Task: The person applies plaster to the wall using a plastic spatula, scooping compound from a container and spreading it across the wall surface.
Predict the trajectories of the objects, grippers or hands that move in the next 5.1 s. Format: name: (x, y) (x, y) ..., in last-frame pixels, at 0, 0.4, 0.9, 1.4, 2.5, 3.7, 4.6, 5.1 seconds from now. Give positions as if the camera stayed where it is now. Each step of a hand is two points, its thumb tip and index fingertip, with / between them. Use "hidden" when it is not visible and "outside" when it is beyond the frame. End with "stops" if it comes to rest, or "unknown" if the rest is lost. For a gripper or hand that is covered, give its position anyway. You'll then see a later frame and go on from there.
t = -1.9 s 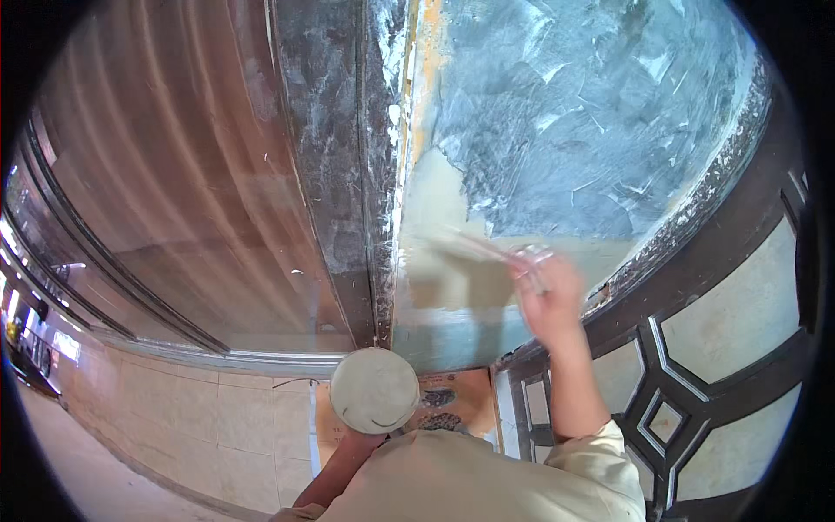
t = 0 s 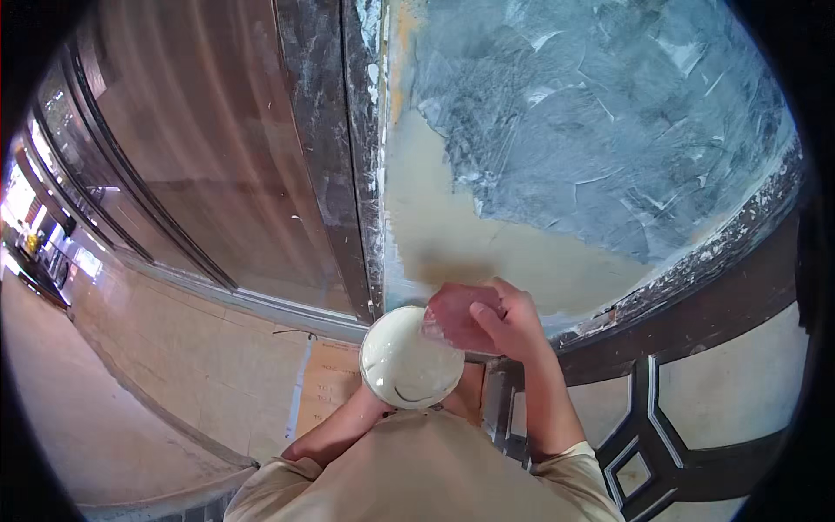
red plastic spatula: (462, 317) (483, 330) (503, 329) (499, 320) (512, 183) (522, 161) (464, 207) (534, 139)
round plaster container: (411, 358) (427, 362) (427, 353) (416, 342) (378, 334) (376, 336) stops
left hand: (403, 349)/(417, 329) (415, 347)/(431, 329) (410, 338)/(435, 323) (392, 324)/(426, 312) (390, 345)/(390, 313) (386, 373)/(383, 331) (393, 369)/(390, 327) (394, 366)/(390, 325)
right hand: (475, 307)/(472, 292) (502, 311)/(498, 295) (522, 331)/(525, 313) (514, 324)/(516, 306) (536, 193)/(541, 184) (552, 174)/(557, 165) (489, 221)/(492, 210) (557, 163)/(566, 145)

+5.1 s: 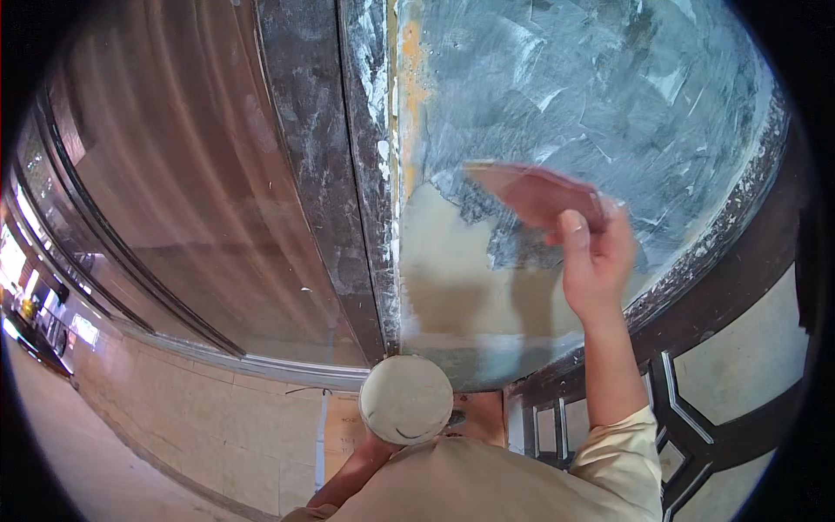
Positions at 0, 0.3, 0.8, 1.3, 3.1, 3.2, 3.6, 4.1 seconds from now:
red plastic spatula: (538, 194) (476, 232) (491, 208) (453, 296) (513, 306) (499, 331) (482, 371) (510, 380)
round plaster container: (406, 399) (400, 404) (394, 404) (396, 405) hidden (383, 413) (405, 407) (453, 428)
left hand: (426, 420)/(414, 382) (424, 423)/(412, 383) (424, 428)/(410, 385) (399, 411)/(403, 382) unknown
right hand: (562, 216)/(567, 195) (509, 244)/(509, 233) (524, 217)/(524, 205) (478, 298)/(474, 288) (532, 310)/(531, 301) (520, 335)/(519, 327) (501, 358)/(495, 341) (526, 362)/(516, 337)

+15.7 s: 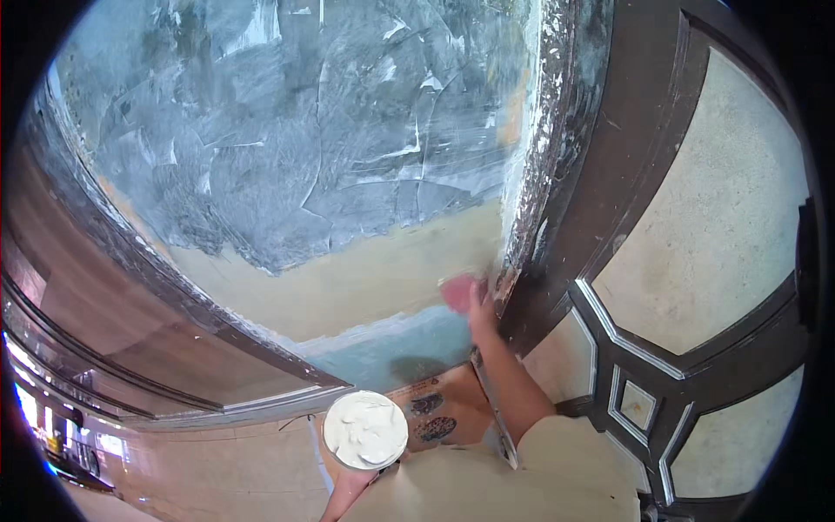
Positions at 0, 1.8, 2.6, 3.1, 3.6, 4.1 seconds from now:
red plastic spatula: (461, 292) (427, 348) (400, 380) (398, 330) (267, 361) (254, 379)
round plaster container: hidden (353, 423) (344, 414) (342, 413) (326, 419) (270, 393)
right hand: (471, 282)/(474, 283) (439, 346)/(439, 341) (417, 389)/(403, 377) (417, 344)/(412, 328) (300, 368)/(298, 375) (274, 395)/(260, 390)

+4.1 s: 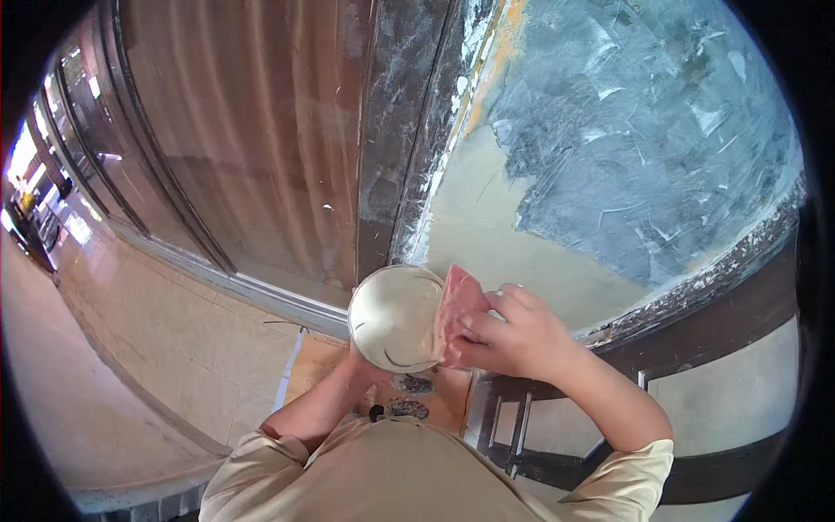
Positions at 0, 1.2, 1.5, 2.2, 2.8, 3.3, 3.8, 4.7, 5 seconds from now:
red plastic spatula: (459, 313) (509, 301) (550, 281) (549, 234) (533, 234) (554, 223) (516, 244) (556, 238) (580, 244)
round plaster container: (398, 318) (401, 316) (409, 327) (391, 332) stops
left hand: (385, 301)/(426, 292) (370, 272)/(427, 282) (383, 296)/(428, 297) (372, 317)/(411, 311) (363, 308)/(405, 308) (360, 308)/(398, 304) (362, 309)/(402, 306) (366, 312)/(404, 307) (361, 318)/(399, 307)
right hand: (470, 339)/(471, 330) (512, 316)/(527, 302) (550, 285)/(575, 279) (558, 241)/(582, 236) (546, 241)/(568, 236) (558, 230)/(580, 230) (542, 243)/(556, 239) (577, 242)/(588, 243) (580, 248)/(591, 249)

